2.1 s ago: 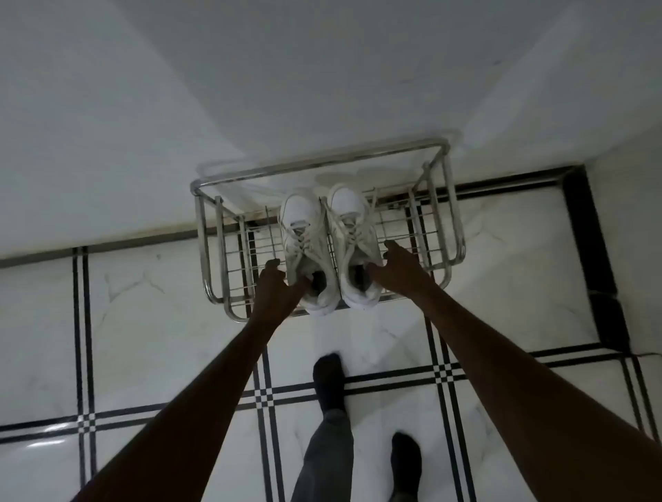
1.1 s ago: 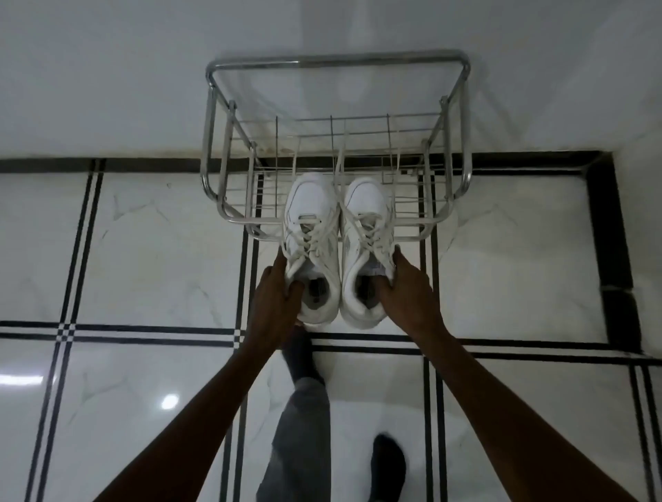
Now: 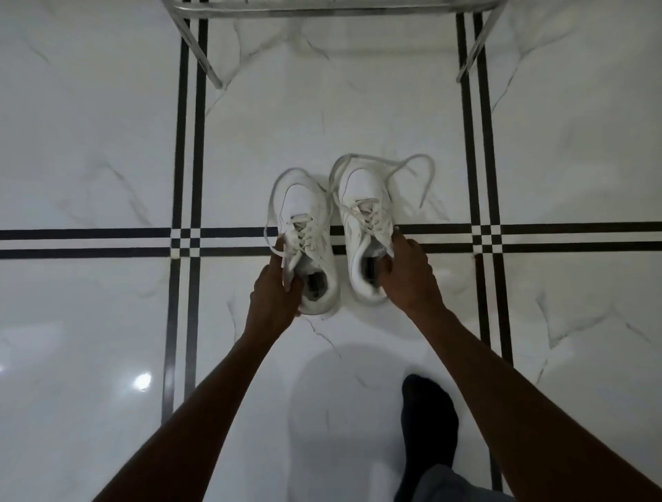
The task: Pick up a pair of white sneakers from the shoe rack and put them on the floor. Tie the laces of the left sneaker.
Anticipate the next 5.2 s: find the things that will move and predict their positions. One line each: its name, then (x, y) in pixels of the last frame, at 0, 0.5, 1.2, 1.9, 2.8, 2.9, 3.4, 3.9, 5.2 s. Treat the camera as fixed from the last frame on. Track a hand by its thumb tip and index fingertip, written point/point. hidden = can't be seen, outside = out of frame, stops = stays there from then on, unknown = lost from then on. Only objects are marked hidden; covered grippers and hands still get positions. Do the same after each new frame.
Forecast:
white sneaker: (307, 244) (306, 252) (303, 260) (295, 270) (292, 281) (294, 280) (295, 275) (299, 267) (300, 268)
white sneaker: (367, 234) (365, 255) stops
left hand: (303, 274)/(285, 237) (298, 263)/(292, 245) (286, 248)/(280, 256) (280, 252)/(273, 256) (263, 224)/(293, 241) (263, 220)/(294, 239) (261, 229)/(262, 226) (209, 259)/(198, 259) (251, 264)/(264, 254)
right hand: (381, 258)/(393, 230) (313, 246)/(324, 257) (306, 245)/(310, 242) (314, 248)/(312, 239) (278, 249)/(295, 260) (290, 251)/(291, 249) (291, 235)/(296, 227) (342, 228)/(354, 243) (319, 251)/(313, 255)

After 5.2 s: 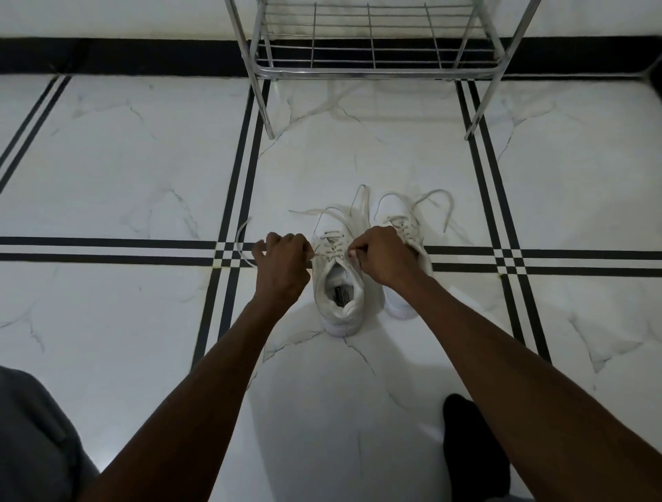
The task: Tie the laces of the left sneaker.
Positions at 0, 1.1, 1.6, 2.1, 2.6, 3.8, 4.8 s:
left hand: (293, 263)/(305, 256) (300, 275)/(308, 262) (295, 274)/(305, 263) (305, 263)/(307, 265) (291, 246)/(308, 257) (314, 238)/(319, 216) (310, 243)/(321, 227)
right hand: (357, 253)/(350, 258) (355, 259)/(356, 266) (354, 259)/(353, 262) (350, 256)/(354, 260) (344, 224)/(343, 244) (320, 237)/(318, 235) (325, 234)/(325, 233)

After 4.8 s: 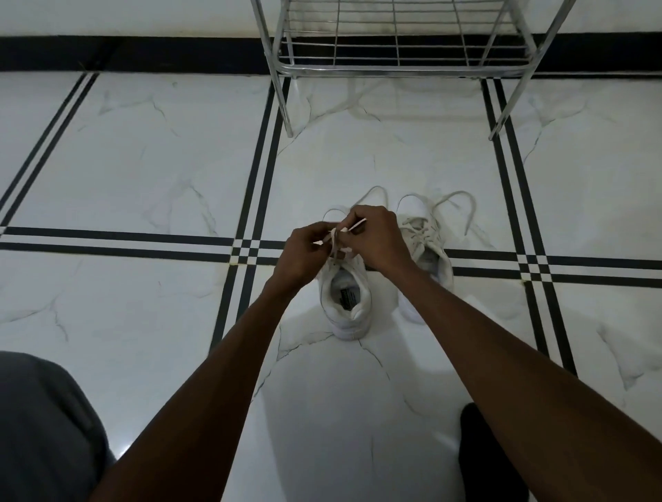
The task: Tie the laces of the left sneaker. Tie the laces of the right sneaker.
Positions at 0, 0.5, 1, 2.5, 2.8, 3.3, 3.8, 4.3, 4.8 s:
white sneaker: (343, 274) (346, 272) (345, 274) (347, 275) (349, 275) (345, 274) (344, 275) (295, 266) (340, 272)
left hand: (327, 244)/(340, 228) (299, 261)/(308, 266) (289, 263)/(298, 262) (316, 257)/(318, 267) (291, 268)/(308, 268) (290, 274)/(303, 273) (319, 246)/(329, 262) (264, 232)/(296, 251) (364, 240)/(365, 248)
right hand: (344, 235)/(344, 234) (376, 244)/(386, 248) (392, 248)/(399, 239) (366, 254)/(368, 266) (376, 249)/(369, 253) (374, 250)/(373, 257) (354, 255)/(356, 272) (327, 255)/(317, 260) (416, 226)/(411, 229)

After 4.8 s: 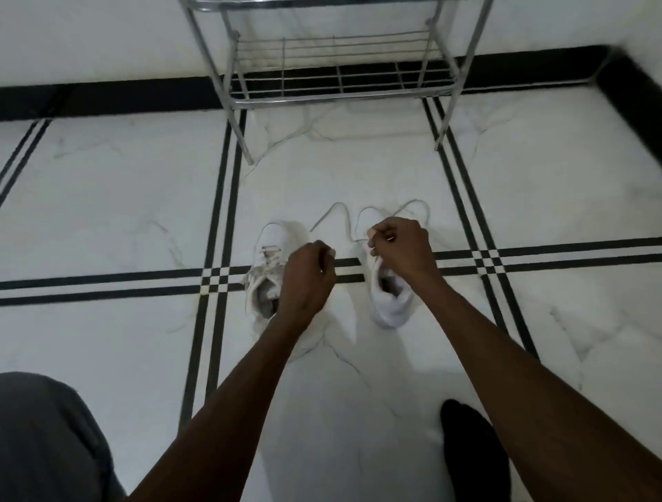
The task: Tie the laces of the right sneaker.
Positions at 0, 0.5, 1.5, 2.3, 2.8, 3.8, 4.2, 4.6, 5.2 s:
white sneaker: (384, 268) (386, 269) (376, 285) (378, 284) (373, 284) (375, 284) (376, 285) (375, 285) (371, 283)
left hand: (329, 253)/(331, 260) (381, 276)/(372, 249) (360, 221)/(368, 233) (359, 229)/(367, 230) (302, 252)/(296, 252) (324, 288)/(336, 283) (349, 279)/(358, 272) (351, 278)/(351, 281) (337, 286)/(344, 279)
right hand: (375, 235)/(371, 238) (389, 265)/(392, 253) (367, 255)/(358, 253) (378, 245)/(381, 238) (400, 238)/(407, 250) (415, 280)/(409, 278) (398, 275)/(399, 279) (400, 274)/(400, 277) (404, 277)/(397, 278)

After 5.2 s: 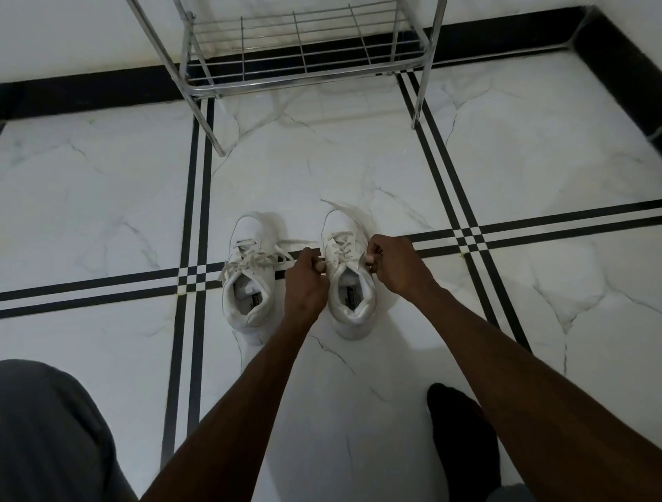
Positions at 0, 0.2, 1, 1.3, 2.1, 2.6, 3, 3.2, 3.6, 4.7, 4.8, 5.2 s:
left hand: (313, 277)/(320, 268) (311, 279)/(314, 274) (308, 241)/(318, 257) (323, 222)/(330, 242) (331, 239)/(348, 215) (334, 236)/(323, 200) (334, 237)/(336, 229) (327, 229)/(339, 225) (331, 239)/(333, 239) (289, 272)/(296, 273) (290, 265)/(299, 268) (328, 263)/(335, 263)
right hand: (382, 262)/(374, 264) (382, 264)/(374, 264) (366, 243)/(370, 264) (370, 211)/(358, 228) (346, 232)/(344, 231) (340, 223)/(339, 228) (351, 242)/(350, 238) (353, 238)/(352, 235) (351, 238)/(358, 234) (396, 252)/(404, 257) (394, 250)/(403, 253) (373, 257)/(367, 257)

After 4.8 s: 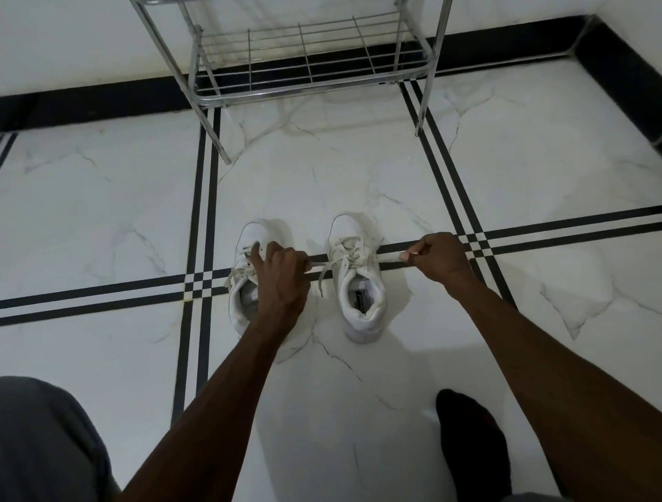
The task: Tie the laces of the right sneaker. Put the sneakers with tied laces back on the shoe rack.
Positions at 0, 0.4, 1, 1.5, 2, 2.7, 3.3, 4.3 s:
white sneaker: (246, 277) (246, 277) (246, 277) (256, 284) (261, 281) (298, 203) outside outside
white sneaker: (357, 275) (356, 275) (357, 276) (342, 273) (316, 267) (356, 209) outside outside
left hand: (296, 271)/(306, 274) (334, 269)/(341, 269) (312, 290)/(330, 287) (247, 258)/(232, 243) (264, 298)/(249, 279) (289, 248)/(285, 231) outside outside
right hand: (400, 256)/(409, 259) (379, 263)/(373, 263) (390, 268)/(384, 266) (349, 294)/(350, 272) (324, 278)/(334, 272) (372, 226)/(380, 226) outside outside

